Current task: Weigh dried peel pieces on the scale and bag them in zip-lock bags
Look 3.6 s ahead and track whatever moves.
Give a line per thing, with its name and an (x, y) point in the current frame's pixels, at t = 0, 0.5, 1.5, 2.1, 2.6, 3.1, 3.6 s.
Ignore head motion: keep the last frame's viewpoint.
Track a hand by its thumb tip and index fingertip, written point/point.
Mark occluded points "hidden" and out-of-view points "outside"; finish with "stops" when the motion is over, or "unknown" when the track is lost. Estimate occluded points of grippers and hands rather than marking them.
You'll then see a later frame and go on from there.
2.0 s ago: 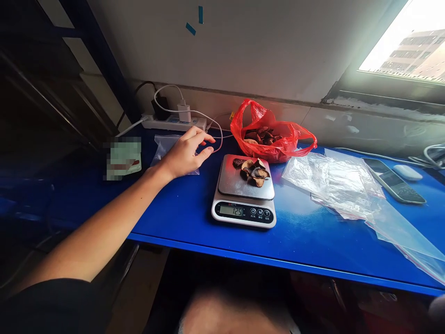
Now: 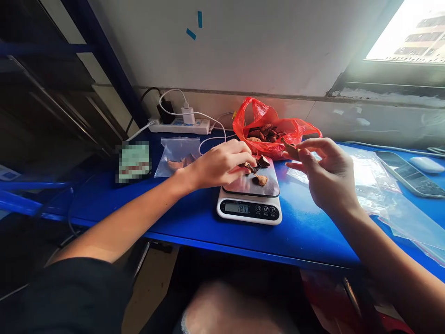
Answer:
dark leaf-shaped dried peel: (291, 149) (290, 149) (263, 177) stops
small tan dried peel: (261, 180) (261, 180) (225, 141) (270, 118) hidden hidden hidden
small brown dried peel scrap: hidden hidden (249, 168) (249, 168) (249, 168) (249, 168) (259, 159)
left hand: (247, 169)/(255, 169) (257, 183)/(262, 177) (220, 140)/(222, 140) (263, 121)/(265, 121) (250, 141)/(252, 138) (246, 153)/(246, 155) (256, 159)/(260, 161)
right hand: (298, 151)/(298, 149) (297, 153)/(296, 154) (344, 165)/(371, 149) (328, 167)/(312, 173) (329, 150)/(322, 144) (281, 173)/(272, 169) (287, 171)/(277, 166)

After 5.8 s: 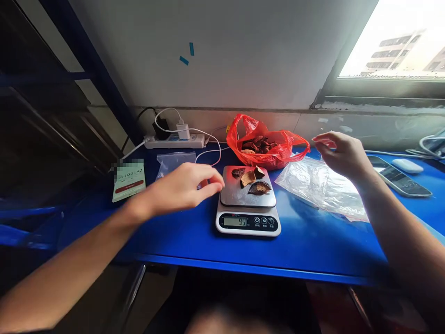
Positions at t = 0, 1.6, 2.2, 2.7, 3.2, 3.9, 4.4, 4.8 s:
dark curled dried peel: hidden hidden hidden hidden (281, 162) (272, 171) (264, 172) (263, 172)
left hand: (223, 181)/(225, 185) (230, 164)/(236, 164) (231, 168)/(235, 170) (230, 169)/(235, 170) (233, 170)/(238, 172) (235, 174)/(245, 170) (239, 169)/(242, 170) (239, 172)/(241, 174)

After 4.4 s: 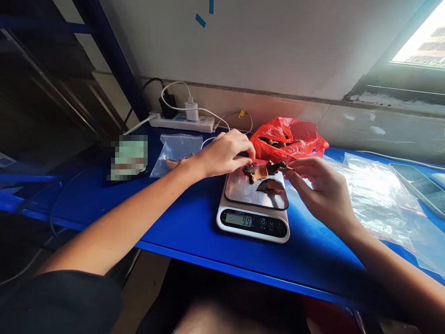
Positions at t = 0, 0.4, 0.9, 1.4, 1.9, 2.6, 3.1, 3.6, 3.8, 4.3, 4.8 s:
red plastic bag: (287, 141) (287, 141) (287, 141) (287, 141) (287, 141) (287, 141) (287, 141) (289, 147) (280, 139) (273, 136) (278, 132)
dark rough dried peel: (249, 170) (250, 169) (245, 159) (202, 112) (272, 163) (279, 183) (281, 178) (296, 130) (293, 132) hidden hidden
dark curled dried peel: (277, 168) (277, 168) (267, 176) stops
left hand: (249, 161)/(251, 163) (248, 164)/(250, 167) (241, 157)/(240, 158) (200, 113)/(201, 104) (261, 158)/(277, 159) (269, 181)/(280, 179) (267, 182)/(275, 178) (269, 137)/(274, 142) (253, 140)/(260, 125) (252, 116)/(257, 111) (249, 126)/(250, 125)
right hand: (286, 175)/(286, 171) (285, 175)/(285, 173) (278, 176)/(275, 175) (292, 172)/(287, 169) (284, 176)/(284, 166) (288, 189)/(291, 193) (291, 186)/(289, 187) (305, 134)/(301, 136) (303, 135)/(299, 137) (291, 133)/(282, 138) (258, 142)/(254, 145)

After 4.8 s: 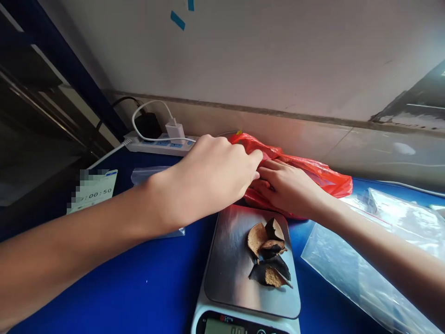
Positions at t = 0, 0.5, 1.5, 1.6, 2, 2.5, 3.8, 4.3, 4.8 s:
red plastic bag: (289, 174) (277, 185) (292, 191) stops
dark leaf-shaped dried peel: (271, 275) (271, 275) hidden hidden hidden (239, 202) hidden hidden hidden
long tan dried peel: hidden (304, 177) (342, 282) (333, 285) (299, 292) (271, 293) stops
left hand: (249, 171)/(251, 167) (246, 186)/(249, 175) (284, 309)/(294, 282) (282, 310)/(293, 288) outside/(282, 329) (240, 200)/(252, 200) unknown
right hand: (261, 182)/(255, 183) (310, 177)/(307, 174) (349, 306)/(341, 280) (352, 316)/(339, 287) (312, 309)/(306, 294) (404, 316)/(391, 268) (337, 220)/(339, 207) (354, 230)/(343, 214) (323, 236)/(307, 219)

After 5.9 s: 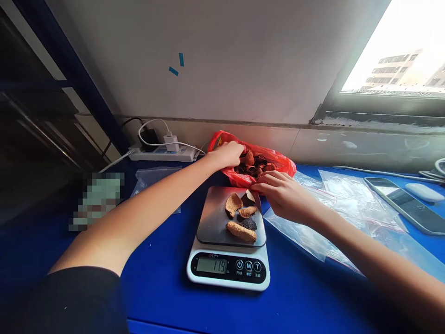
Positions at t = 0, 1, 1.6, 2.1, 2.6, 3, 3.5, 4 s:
brown rolled dried peel: hidden hidden (236, 152) (252, 154) (268, 149) (261, 152) (271, 152) (266, 161)
left hand: (238, 161)/(243, 159) (237, 156)/(235, 152) (232, 151)/(236, 146) (245, 154)/(253, 152) (240, 162)/(243, 163) (256, 244)/(267, 201) (238, 159)/(240, 160) (236, 152)/(231, 157)
right hand: (265, 191)/(251, 191) (234, 195)/(223, 190) (258, 162)/(252, 162) (252, 164)/(252, 153) (272, 157)/(272, 149) (268, 156)/(264, 149) (273, 154)/(276, 148) (262, 165)/(265, 159)

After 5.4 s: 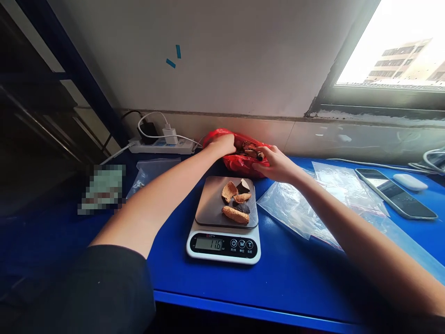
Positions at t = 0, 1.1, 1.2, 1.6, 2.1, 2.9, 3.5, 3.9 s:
dark curled dried peel: (242, 198) (242, 198) (242, 198) (242, 198) (245, 199) (253, 183) (242, 189) (235, 202)
narrow brown dried peel: hidden (186, 177) (188, 177) (203, 185) (200, 184) (214, 207) hidden hidden
left hand: (234, 152)/(233, 149) (192, 179)/(192, 169) (192, 184)/(197, 173) (200, 188)/(206, 183) (196, 187)/(204, 181) (197, 185)/(197, 189) (244, 202)/(248, 192) (238, 215)/(239, 206)
right hand: (253, 164)/(251, 150) (250, 208)/(245, 195) (255, 203)/(252, 195) (246, 189)/(246, 184) (246, 200)/(244, 199) (260, 180)/(258, 180) (249, 190)/(254, 192) (239, 213)/(236, 199)

